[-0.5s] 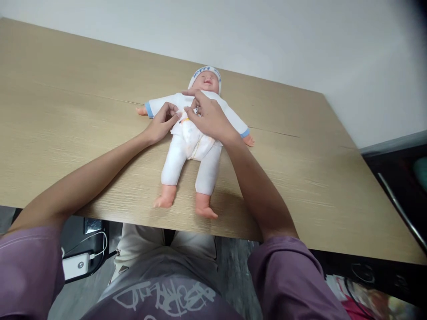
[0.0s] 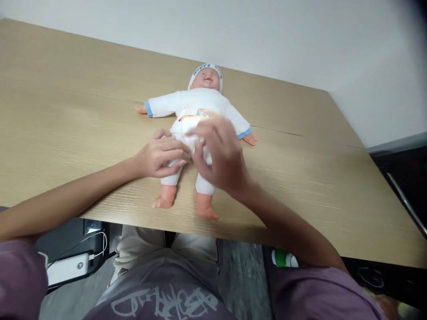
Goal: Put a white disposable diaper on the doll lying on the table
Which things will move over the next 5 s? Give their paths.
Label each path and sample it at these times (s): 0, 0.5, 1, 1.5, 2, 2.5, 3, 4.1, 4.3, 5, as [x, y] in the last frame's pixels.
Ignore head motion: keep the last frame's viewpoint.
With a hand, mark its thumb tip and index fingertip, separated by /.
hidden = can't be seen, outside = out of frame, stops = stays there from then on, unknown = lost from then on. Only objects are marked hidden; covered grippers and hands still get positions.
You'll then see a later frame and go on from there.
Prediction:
left hand: [187, 165]/[184, 162] [188, 157]/[176, 152] [191, 156]/[179, 157] [188, 156]/[181, 155] [188, 155]/[179, 155] [191, 152]/[171, 138] [192, 150]/[181, 144] [191, 139]/[186, 145] [192, 142]/[186, 145] [196, 148]/[190, 152]
right hand: [203, 143]/[185, 138] [202, 165]/[205, 168] [197, 165]/[198, 162] [198, 170]/[197, 159] [198, 169]/[201, 160] [207, 155]/[218, 150] [206, 156]/[208, 156] [204, 155]/[211, 163] [205, 154]/[208, 161] [201, 154]/[208, 164]

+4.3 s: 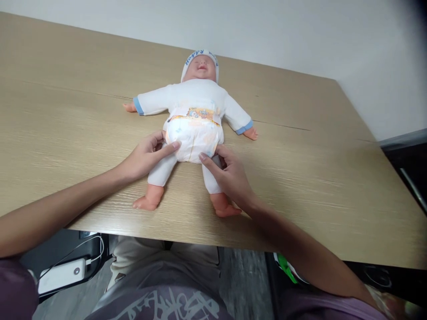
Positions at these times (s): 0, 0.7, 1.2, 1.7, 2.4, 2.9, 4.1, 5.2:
baby doll in white outfit: [195, 116] [195, 119] [195, 118] [195, 120] [201, 122] [192, 121] [196, 122] outside
white disposable diaper: [193, 136] [193, 139] [193, 138] [194, 138] [204, 139] [189, 136] [194, 138] outside
left hand: [184, 143]/[179, 145] [189, 150]/[184, 153] [181, 135]/[180, 145] [181, 138]/[169, 142] [168, 132]/[161, 128] [167, 128]/[161, 120] [166, 109]/[157, 95] outside
right hand: [200, 155]/[205, 162] [196, 155]/[205, 166] [199, 154]/[203, 159] [203, 154]/[211, 160] [256, 130]/[236, 150] [229, 136]/[230, 142] [224, 120]/[232, 108] outside/[202, 281]

